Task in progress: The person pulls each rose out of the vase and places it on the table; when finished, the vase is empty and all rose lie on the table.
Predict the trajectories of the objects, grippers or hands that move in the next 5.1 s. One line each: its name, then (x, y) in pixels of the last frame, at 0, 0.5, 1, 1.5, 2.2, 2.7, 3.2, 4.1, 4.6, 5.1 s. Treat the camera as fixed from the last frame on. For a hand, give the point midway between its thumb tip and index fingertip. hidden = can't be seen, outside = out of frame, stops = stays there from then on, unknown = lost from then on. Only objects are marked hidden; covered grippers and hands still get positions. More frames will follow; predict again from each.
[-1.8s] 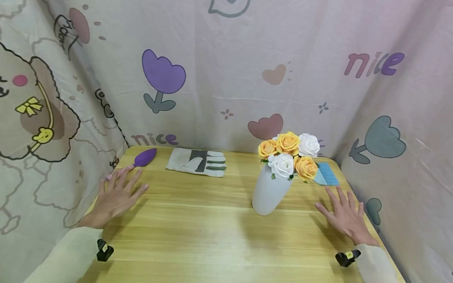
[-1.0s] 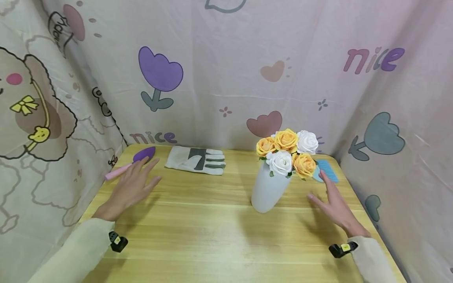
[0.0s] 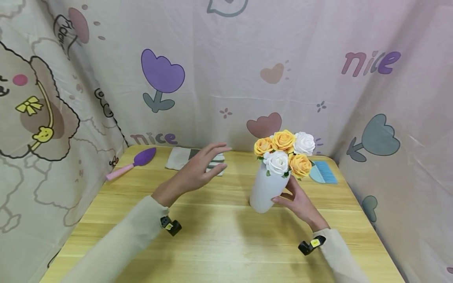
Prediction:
white vase: (267, 190) (253, 194) (241, 199) stops
yellow rose: (264, 146) (264, 146) (232, 142) (194, 105) (111, 81) (127, 140) (131, 152) (139, 175) stops
left hand: (224, 159) (238, 171) (228, 159) (204, 127) (125, 100) (124, 155) unknown
right hand: (273, 183) (258, 187) (246, 190) stops

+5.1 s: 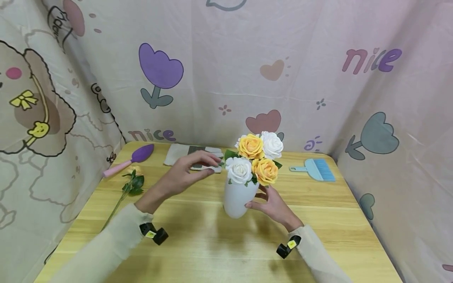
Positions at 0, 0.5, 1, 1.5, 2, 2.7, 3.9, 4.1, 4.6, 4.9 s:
white rose: (239, 171) (239, 171) (229, 152) (204, 121) (215, 121) (171, 85) (154, 143) (156, 156) (158, 170) (157, 172)
left hand: (210, 171) (230, 184) (227, 165) (210, 141) (221, 142) (195, 108) (151, 163) (151, 176) (147, 190) (148, 191)

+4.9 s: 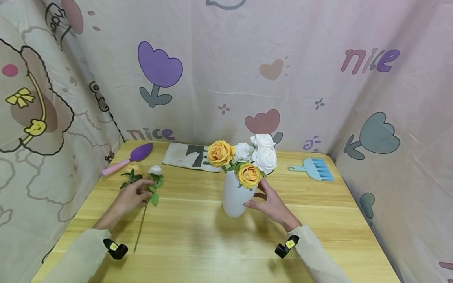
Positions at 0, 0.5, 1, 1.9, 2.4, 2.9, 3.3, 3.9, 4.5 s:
yellow rose: (220, 153) (220, 153) (220, 153) (225, 155) (219, 126) (163, 89) (141, 85) (174, 154) (179, 177)
left hand: (146, 190) (145, 186) (172, 167) (226, 176) (224, 159) (192, 125) (162, 123) (170, 180) (172, 200)

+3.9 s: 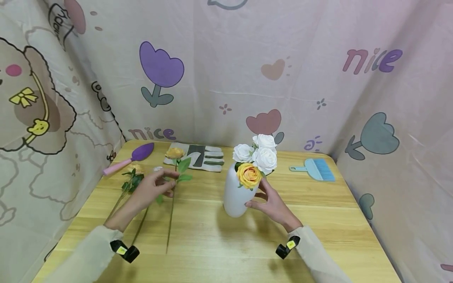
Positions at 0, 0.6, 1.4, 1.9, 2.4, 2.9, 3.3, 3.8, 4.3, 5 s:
yellow rose: (175, 154) (180, 177) (185, 177) stops
yellow rose: (249, 175) (249, 175) (249, 175) (249, 175) (249, 175) (254, 174) (256, 174) (246, 158) (216, 130) (190, 116)
left hand: (171, 180) (173, 199) (174, 188) (206, 176) (232, 189) (240, 194) (242, 196) (235, 181) (224, 157) (202, 134)

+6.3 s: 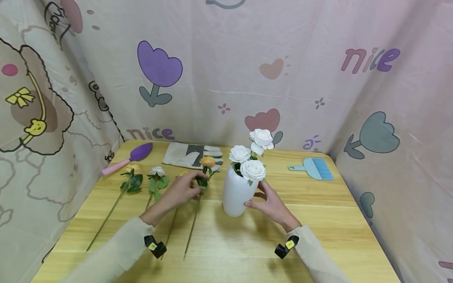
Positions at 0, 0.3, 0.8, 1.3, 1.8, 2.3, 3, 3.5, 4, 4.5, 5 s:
yellow rose: (207, 163) (211, 176) stops
white rose: (261, 139) (261, 139) (261, 139) (261, 139) (261, 139) (261, 139) (252, 144) (255, 146) (270, 120) (328, 85) (355, 93)
left hand: (200, 184) (202, 196) (201, 196) (210, 180) (229, 182) stops
right hand: (243, 188) (243, 188) (243, 188) (243, 188) (243, 187) (247, 182) (256, 162) (253, 159) (260, 143) (299, 110) (328, 115)

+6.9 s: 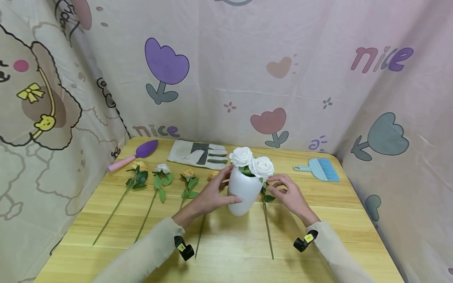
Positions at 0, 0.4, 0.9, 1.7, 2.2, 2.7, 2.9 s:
white rose: (262, 167) (262, 167) (258, 166) (267, 153) (289, 123) (325, 107) (360, 98)
right hand: (264, 186) (267, 181) (259, 184) (259, 167) (273, 142) (301, 123) (327, 114)

